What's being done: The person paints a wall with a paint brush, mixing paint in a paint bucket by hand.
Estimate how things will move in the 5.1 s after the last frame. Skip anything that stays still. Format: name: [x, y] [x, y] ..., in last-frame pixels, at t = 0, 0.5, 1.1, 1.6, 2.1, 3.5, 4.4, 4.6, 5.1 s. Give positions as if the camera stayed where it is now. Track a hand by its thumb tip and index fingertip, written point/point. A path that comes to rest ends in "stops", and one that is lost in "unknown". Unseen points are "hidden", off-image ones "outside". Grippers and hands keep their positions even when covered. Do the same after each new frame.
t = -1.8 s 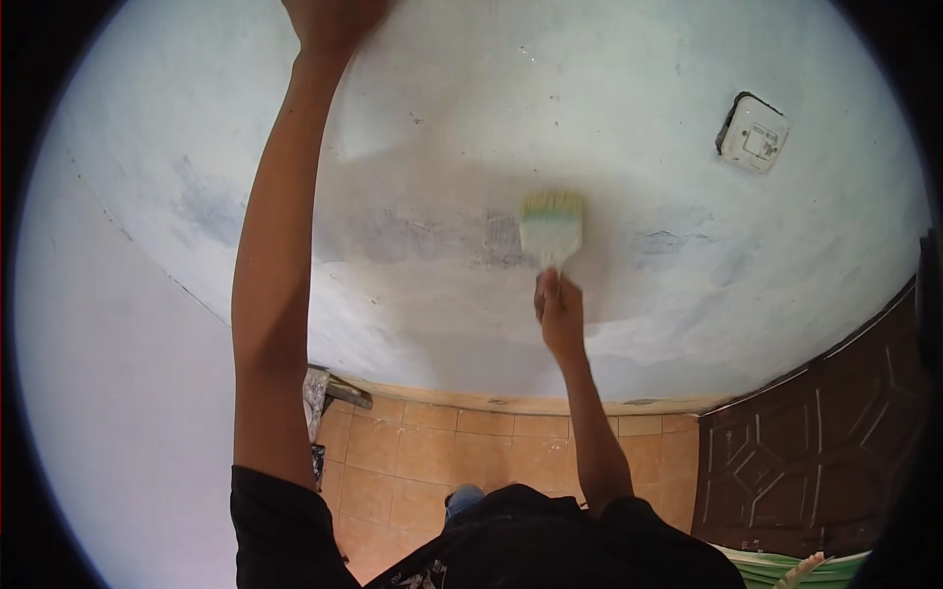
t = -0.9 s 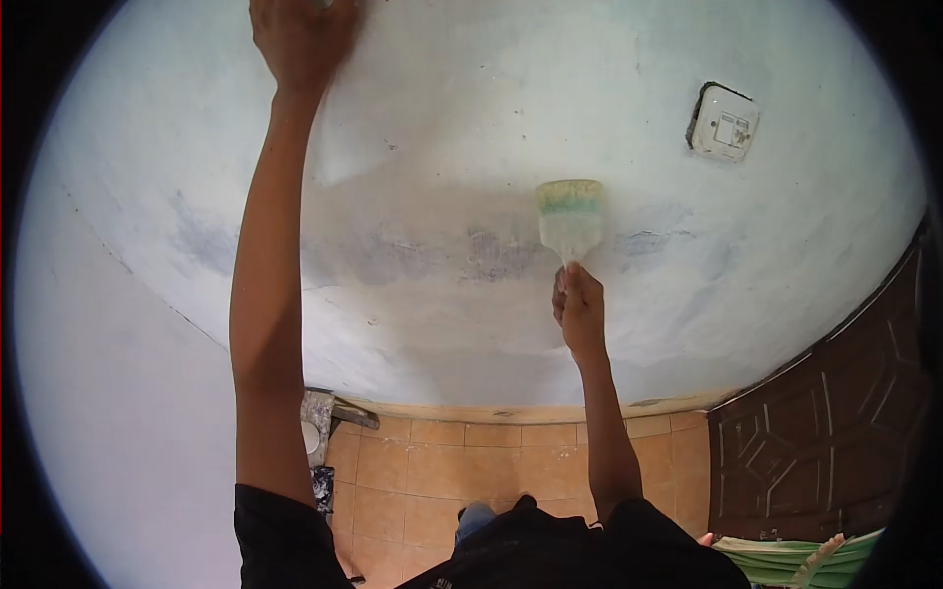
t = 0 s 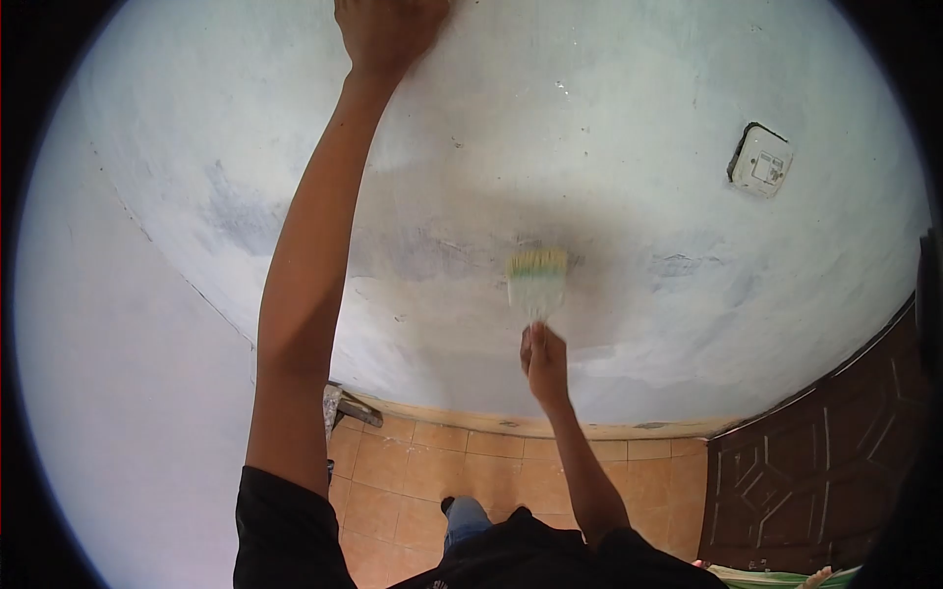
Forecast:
wide paint brush with pale green handle: [536, 290] [533, 290] [543, 231] [550, 254] [564, 274] [512, 331] [528, 310] [538, 309] [530, 348]
left hand: outside outside outside [396, 295]/[373, 257] [434, 395]/[433, 378] [438, 355]/[444, 352] [472, 351]/[477, 349] [473, 360]/[478, 355] [465, 378]/[468, 372]
right hand: [539, 320]/[530, 349] [531, 317]/[521, 349] [535, 273]/[520, 307] [548, 293]/[537, 327] [559, 309]/[545, 341] [514, 348]/[503, 371] [526, 334]/[518, 360] [534, 331]/[521, 358] [533, 368]/[528, 391]

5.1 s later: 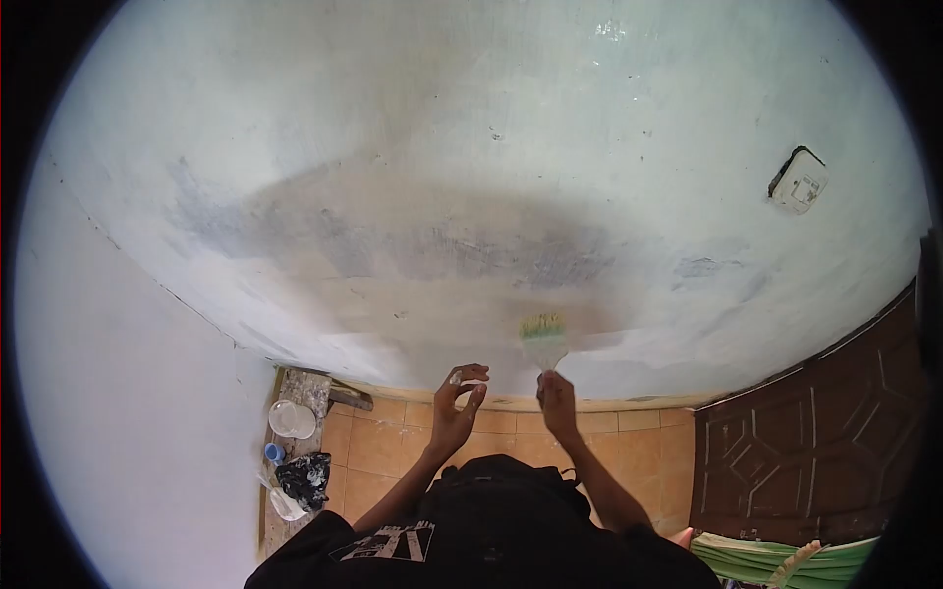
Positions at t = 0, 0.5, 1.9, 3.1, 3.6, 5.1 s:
wide paint brush with pale green handle: [545, 345] [551, 330] [560, 328] [614, 301] [618, 303] [522, 308]
left hand: [485, 385]/[487, 378] [502, 405]/[504, 397] [503, 385]/[506, 377] [525, 408]/[527, 401] [521, 414]/[523, 407] [417, 386]/[421, 380]
right hand: [551, 366]/[544, 389] [552, 350]/[544, 373] [564, 347]/[553, 371] [600, 331]/[592, 358] [609, 334]/[598, 357] [522, 333]/[512, 364]

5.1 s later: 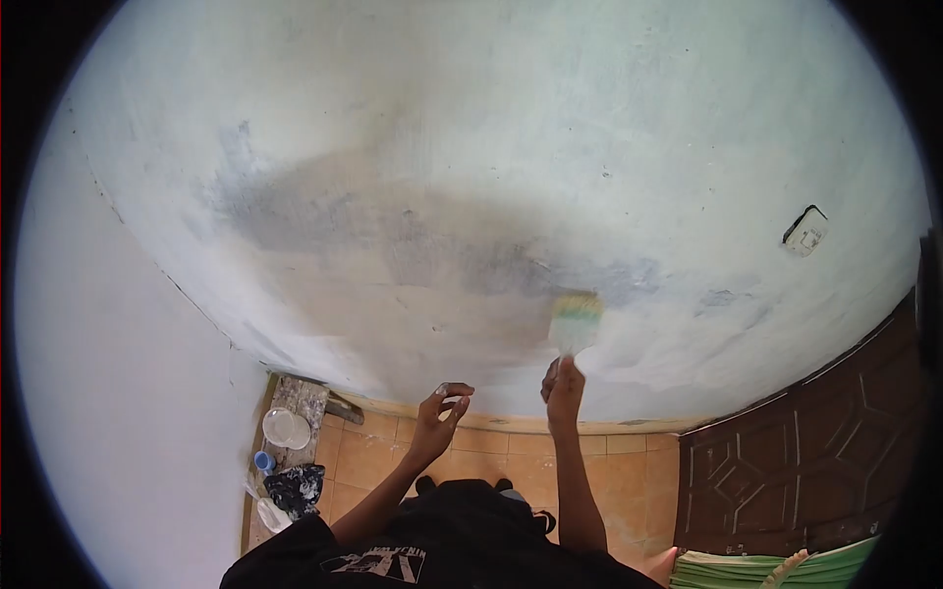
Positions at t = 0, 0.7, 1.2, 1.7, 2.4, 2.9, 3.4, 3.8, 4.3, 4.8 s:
wide paint brush with pale green handle: [573, 327] [566, 267] [537, 259] [532, 261] [481, 302] [467, 307] [447, 288] [429, 241] [421, 236] [365, 351]
left hand: [466, 398]/[469, 393] [435, 405]/[439, 401] [426, 405]/[430, 399] [410, 397]/[415, 394] [410, 396]/[414, 390] [401, 395]/[406, 390] [407, 411]/[411, 406] [388, 440]/[392, 434] [338, 440]/[342, 434] [291, 434]/[295, 429]
right hand: [573, 350]/[559, 379] [555, 304]/[539, 334] [532, 295]/[519, 329] [523, 302]/[509, 334] [476, 330]/[470, 357] [463, 334]/[455, 355] [447, 321]/[443, 342] [430, 284]/[424, 313] [414, 282]/[412, 306] [362, 379]/[357, 399]

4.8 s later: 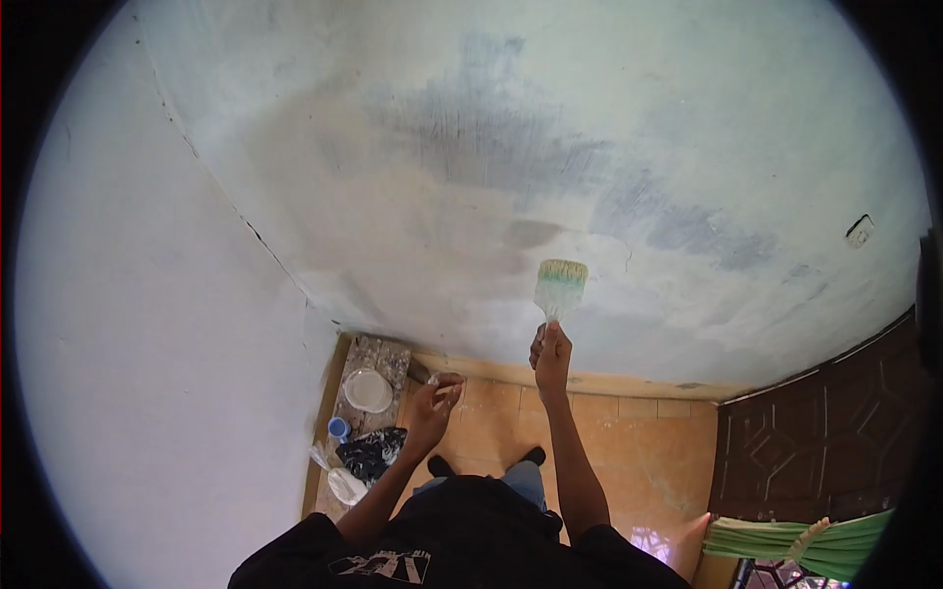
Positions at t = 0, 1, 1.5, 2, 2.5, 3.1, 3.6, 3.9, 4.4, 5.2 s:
wide paint brush with pale green handle: [557, 294] [380, 381] [361, 385] stops
left hand: [458, 388]/[460, 383] [368, 409]/[355, 407] stops
right hand: [555, 322]/[541, 343] [389, 382]/[400, 376] [368, 378]/[364, 372] [365, 386]/[362, 381] [363, 382]/[362, 380] [364, 381]/[363, 380] [362, 382]/[362, 381] [363, 382]/[363, 381] [362, 387]/[358, 382] [363, 390]/[360, 389]

